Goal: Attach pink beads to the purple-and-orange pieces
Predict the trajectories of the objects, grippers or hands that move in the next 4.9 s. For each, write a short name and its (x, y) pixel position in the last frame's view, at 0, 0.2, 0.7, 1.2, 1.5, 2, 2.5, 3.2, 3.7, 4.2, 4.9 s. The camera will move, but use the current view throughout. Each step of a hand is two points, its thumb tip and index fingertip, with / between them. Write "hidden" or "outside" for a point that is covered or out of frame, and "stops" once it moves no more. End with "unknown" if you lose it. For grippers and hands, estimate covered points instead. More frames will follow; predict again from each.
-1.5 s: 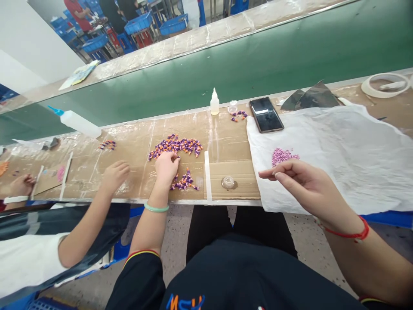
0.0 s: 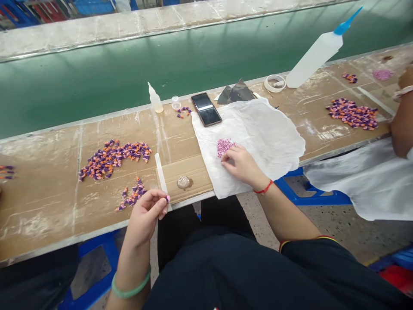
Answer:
purple-and-orange piece: (168, 198) (171, 201) (202, 193) (198, 194) (199, 196) (182, 195) (173, 200) (163, 203) (169, 206) (168, 204) (166, 201)
small pink bead: hidden hidden hidden (200, 191) (201, 191) hidden hidden (172, 197) (173, 203) hidden hidden
left hand: (169, 198)/(167, 198) (171, 201)/(169, 201) (203, 192)/(205, 197) (199, 192)/(199, 198) (198, 194)/(199, 201) (185, 196)/(185, 196) (178, 203)/(175, 202) (165, 208)/(164, 204) (170, 212)/(168, 209) (170, 209)/(169, 205) (168, 204)/(167, 201)
right hand: (224, 162)/(225, 165) (223, 161)/(223, 165) (213, 180)/(214, 188) (204, 187)/(207, 195) (205, 190)/(208, 197) (197, 186)/(201, 193) (187, 179)/(190, 184) (174, 198)/(181, 198) (175, 204)/(181, 205) (175, 202)/(180, 205) (187, 185)/(187, 185)

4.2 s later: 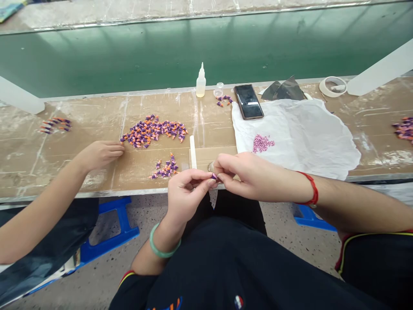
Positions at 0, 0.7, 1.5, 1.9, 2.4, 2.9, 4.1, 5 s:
purple-and-orange piece: hidden hidden hidden hidden (179, 156) (210, 172) (240, 189) (226, 173)
left hand: (218, 180)/(213, 178) (210, 178)/(209, 175) (146, 147)/(148, 143) (153, 150)/(152, 147) (186, 160)/(179, 157) (213, 174)/(209, 176) (247, 182)/(246, 177) (225, 173)/(226, 181)
right hand: (220, 176)/(228, 180) (234, 164)/(234, 164) (261, 153)/(261, 156) (284, 147)/(285, 149) (262, 155)/(260, 158) (256, 155)/(257, 158) (251, 172)/(245, 180) (232, 173)/(230, 177)

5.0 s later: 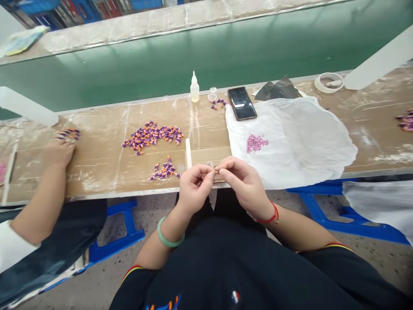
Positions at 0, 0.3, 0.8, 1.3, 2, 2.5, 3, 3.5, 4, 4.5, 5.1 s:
purple-and-orange piece: (214, 172) (215, 176) (211, 178) (196, 181) (196, 179) (196, 181) (196, 181) (200, 177) (202, 179) (203, 179) (202, 182)
small pink bead: (217, 171) (217, 173) hidden hidden (212, 165) (210, 168) (208, 171) (205, 175) (206, 178) hidden hidden
left hand: (213, 172)/(214, 179) (214, 175)/(215, 181) (213, 175)/(209, 177) (200, 181)/(197, 182) (200, 178)/(196, 180) (201, 179)/(197, 181) (199, 179)/(196, 180) (203, 181)/(198, 179) (205, 184)/(199, 180) (207, 185)/(201, 181) (206, 186)/(202, 182)
right hand: (219, 171)/(217, 175) (221, 174)/(223, 179) (221, 173)/(223, 178) (214, 164)/(219, 165) (211, 166)/(217, 169) (213, 165)/(220, 167) (214, 164)/(218, 166) (203, 176)/(212, 178) (205, 177)/(211, 182) (208, 180)/(212, 185) (210, 180)/(210, 187)

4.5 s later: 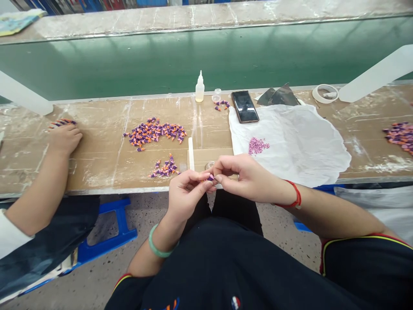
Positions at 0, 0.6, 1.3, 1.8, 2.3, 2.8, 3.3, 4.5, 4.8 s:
purple-and-orange piece: (210, 177) (211, 180) (213, 180) (214, 180) (213, 176) (210, 181) (210, 178) (211, 187) (204, 181)
left hand: (216, 183)/(209, 179) (216, 184)/(211, 180) (218, 183)/(210, 182) (220, 183)/(210, 181) (220, 180)/(207, 178) (216, 183)/(210, 179) (214, 182)/(207, 181) (213, 192)/(206, 193) (210, 184)/(198, 189)
right hand: (216, 179)/(220, 184) (219, 179)/(219, 186) (222, 180)/(225, 189) (220, 180)/(219, 188) (218, 175)/(228, 184) (219, 178)/(224, 187) (215, 176)/(221, 187) (216, 186)/(221, 195) (217, 181)/(212, 186)

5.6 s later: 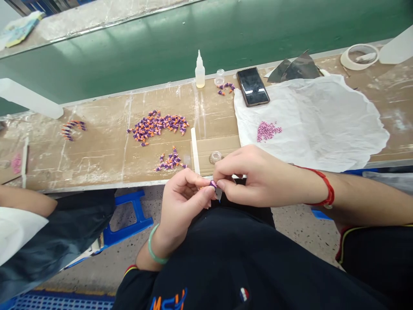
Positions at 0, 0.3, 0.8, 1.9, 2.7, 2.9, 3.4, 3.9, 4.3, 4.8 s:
purple-and-orange piece: (213, 184) (213, 182) (214, 186) (217, 188) (210, 192) (211, 191) (216, 192) (208, 190) (196, 183) (199, 177)
small pink bead: hidden hidden hidden hidden hidden hidden (218, 184) (218, 181) (218, 155) (216, 162)
left hand: (216, 187)/(207, 188) (217, 185)/(208, 187) (218, 190)/(208, 197) (215, 185)/(218, 190) (216, 193)/(213, 204) (215, 192)/(213, 202) (217, 187)/(214, 193) (208, 187)/(203, 190) (200, 185)/(196, 185) (203, 177)/(201, 179)
right hand: (221, 183)/(230, 197) (222, 181)/(232, 193) (222, 185)/(233, 197) (224, 182)/(232, 196) (225, 187)/(231, 195) (225, 187)/(231, 196) (220, 184)/(227, 192) (221, 180)/(224, 190) (222, 157)/(230, 160) (216, 154)/(227, 155)

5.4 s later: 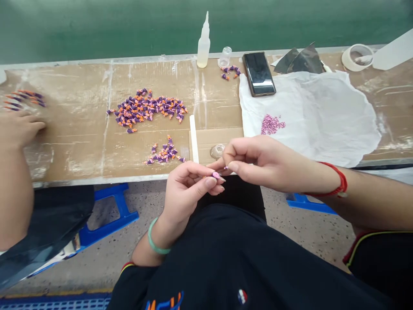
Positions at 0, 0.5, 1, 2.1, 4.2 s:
purple-and-orange piece: (215, 175) (242, 210) (241, 208) (233, 198) hidden
small pink bead: (226, 168) (246, 206) (246, 207) hidden hidden
left hand: (220, 180)/(212, 178) (244, 217)/(238, 211) (245, 216)/(242, 214) (243, 206)/(227, 201) (132, 138)/(133, 140)
right hand: (227, 167)/(239, 172) (252, 204)/(259, 218) (253, 204)/(261, 223) (244, 196)/(246, 209) (312, 132)/(308, 131)

